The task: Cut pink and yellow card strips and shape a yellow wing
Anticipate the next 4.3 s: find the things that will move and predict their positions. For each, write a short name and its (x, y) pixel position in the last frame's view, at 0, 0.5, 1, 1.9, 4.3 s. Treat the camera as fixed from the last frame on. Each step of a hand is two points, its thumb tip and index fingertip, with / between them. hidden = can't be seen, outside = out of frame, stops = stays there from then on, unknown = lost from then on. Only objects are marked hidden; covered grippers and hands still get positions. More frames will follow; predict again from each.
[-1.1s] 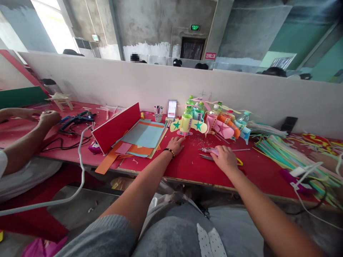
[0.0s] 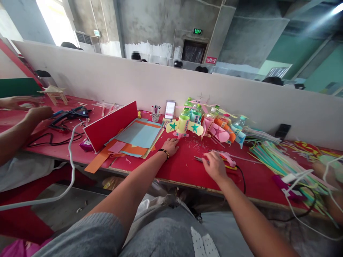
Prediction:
left hand: (178, 147)/(180, 141) (177, 146)/(179, 140) (179, 144)/(180, 145) (171, 136)/(169, 133) (172, 142)/(173, 140)
right hand: (204, 158)/(204, 157) (198, 163)/(197, 165) (198, 163)/(197, 165) (198, 163)/(197, 165) (233, 146)/(232, 138)

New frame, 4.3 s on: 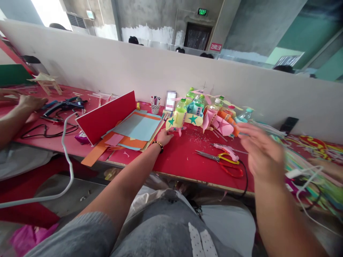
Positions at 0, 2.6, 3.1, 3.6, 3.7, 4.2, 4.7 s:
pink paper airplane body: (220, 124) hidden hidden (207, 211) (205, 210) (193, 204) (187, 204)
clear plastic bottle: (215, 118) hidden hidden (202, 202) (201, 201) (192, 196) (188, 195)
yellow paper propeller: hidden hidden hidden (230, 201) (230, 201) (220, 199) (211, 197)
left hand: (173, 135)/(173, 133) (173, 137)/(173, 134) (176, 163)/(179, 163) (181, 212)/(185, 183) (182, 213)/(185, 182) (171, 202)/(174, 183) (169, 206)/(171, 183)

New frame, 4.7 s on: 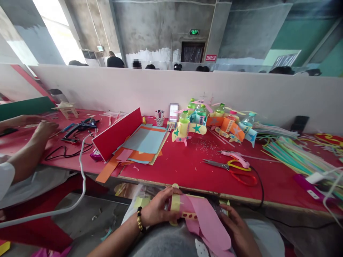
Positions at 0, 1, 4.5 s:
clear plastic bottle: (201, 208) (217, 211) (216, 214)
yellow paper propeller: (225, 209) (234, 209) (264, 210)
left hand: (182, 220)/(182, 195) (175, 203)/(180, 192) (184, 206)/(185, 203)
right hand: (222, 212)/(219, 206) (232, 213)/(229, 209) (255, 222)/(255, 213)

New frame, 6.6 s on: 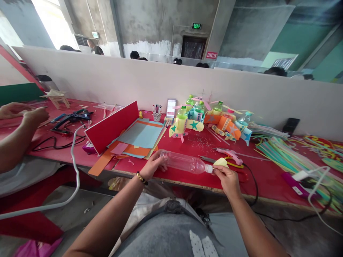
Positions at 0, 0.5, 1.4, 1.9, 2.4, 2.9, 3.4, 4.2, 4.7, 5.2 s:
clear plastic bottle: (184, 163) (184, 162) (184, 162) (185, 163) (185, 161) (184, 162) (184, 161) (182, 155) stops
yellow paper propeller: (221, 163) (219, 164) (222, 164) (220, 164) (221, 163) (220, 162) (220, 162) (217, 173) (211, 188) hidden
left hand: (167, 156)/(167, 153) (166, 155)/(166, 153) (167, 155)/(167, 154) (168, 156)/(168, 155) (168, 155)/(168, 154) (167, 155)/(167, 154) (166, 154)/(167, 153) (161, 152)/(162, 155) stops
right hand: (214, 169)/(212, 167) (210, 172)/(212, 168) (214, 169)/(212, 165) (214, 169)/(213, 170) (216, 167)/(216, 169) (213, 168)/(213, 169) (219, 168)/(220, 170) (219, 185)/(221, 185) (189, 204)/(188, 205) unknown

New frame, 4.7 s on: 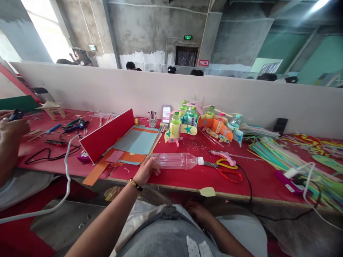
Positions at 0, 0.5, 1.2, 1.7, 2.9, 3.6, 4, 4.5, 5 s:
yellow bottle airplane with green stars: (175, 128) (175, 128) (175, 128) (175, 128) (198, 127) (207, 128) (208, 127) stops

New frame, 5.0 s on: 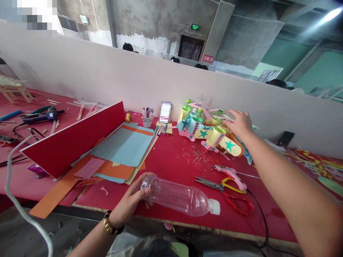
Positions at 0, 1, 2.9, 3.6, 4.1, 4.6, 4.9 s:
clear plastic bottle: (178, 196) (184, 180) (191, 129) stops
light blue card sheet: (124, 146) (124, 146) hidden (123, 140) (150, 165) (149, 170) (149, 170)
left hand: (150, 186)/(152, 175) (168, 209)/(163, 184) unknown

